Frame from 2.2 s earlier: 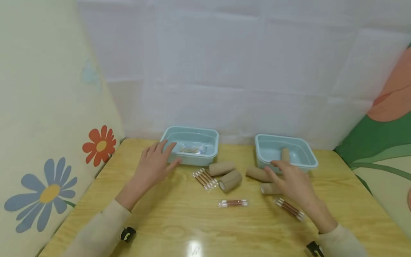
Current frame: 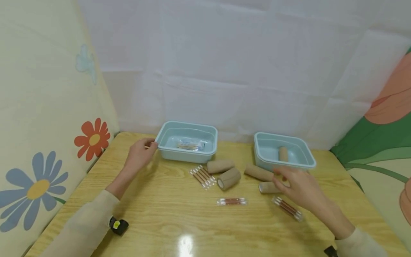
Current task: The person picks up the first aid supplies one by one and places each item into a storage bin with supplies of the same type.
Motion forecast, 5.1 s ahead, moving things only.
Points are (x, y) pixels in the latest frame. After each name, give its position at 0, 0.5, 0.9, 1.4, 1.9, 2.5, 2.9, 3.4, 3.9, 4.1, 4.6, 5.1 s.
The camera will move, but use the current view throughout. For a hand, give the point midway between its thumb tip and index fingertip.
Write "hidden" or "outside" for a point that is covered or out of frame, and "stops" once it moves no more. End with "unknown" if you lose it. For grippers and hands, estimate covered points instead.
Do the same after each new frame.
wide packet of brown cotton swabs: (288, 208) (288, 208) (288, 208) (288, 208) (286, 207) (289, 207) (289, 206) (289, 206) (291, 207) (292, 206) (292, 201) (287, 192)
right hand: (257, 175) (261, 184) (264, 194) (269, 200) (270, 201) (270, 202) (270, 201) (272, 202) (274, 203) (273, 202) (273, 194) (269, 185)

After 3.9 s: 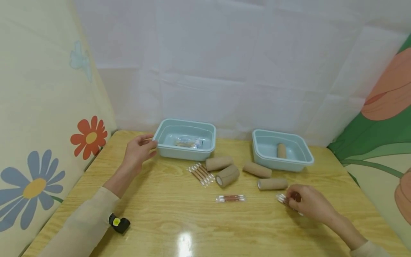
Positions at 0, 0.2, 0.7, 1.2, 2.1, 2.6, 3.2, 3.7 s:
wide packet of brown cotton swabs: (289, 203) (290, 202) (290, 197) (286, 189) (257, 170) (239, 162) (220, 154) (214, 147)
right hand: (272, 199) (272, 199) (271, 190) (268, 181) (243, 164) (226, 156) (209, 148) (201, 140)

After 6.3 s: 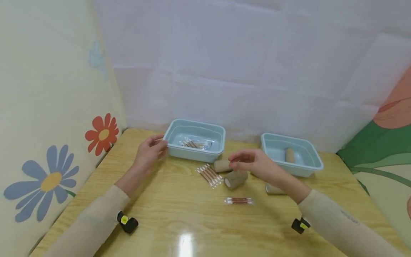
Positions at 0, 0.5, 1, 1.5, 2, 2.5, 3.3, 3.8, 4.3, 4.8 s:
narrow packet of brown cotton swabs: (239, 201) (239, 201) (239, 201) (238, 201) (237, 200) (238, 200) (238, 197) (234, 189) (229, 183) (235, 169)
right hand: (217, 161) (220, 183) (221, 196) (222, 202) (222, 202) (222, 201) (222, 196) (218, 189) (215, 184) (219, 167)

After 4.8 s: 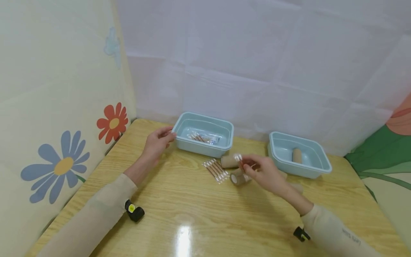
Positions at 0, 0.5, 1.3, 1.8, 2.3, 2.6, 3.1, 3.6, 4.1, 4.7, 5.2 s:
narrow packet of brown cotton swabs: (243, 166) (247, 158) (236, 149) (233, 141) (230, 136) (227, 132) (221, 133) (206, 140) stops
right hand: (227, 162) (231, 155) (222, 145) (220, 139) (217, 133) (215, 131) (209, 132) (208, 134) (206, 135) (208, 143) (204, 153)

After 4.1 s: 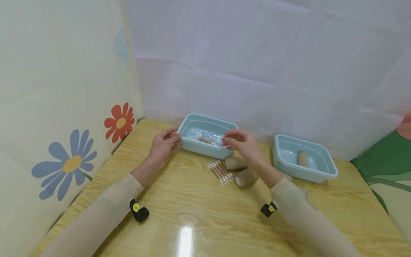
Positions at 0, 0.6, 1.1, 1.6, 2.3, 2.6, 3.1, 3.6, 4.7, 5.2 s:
right hand: (211, 137) (212, 145) (208, 154) (206, 164) (204, 173) (205, 176) (204, 176) (205, 176) (205, 173) (207, 167)

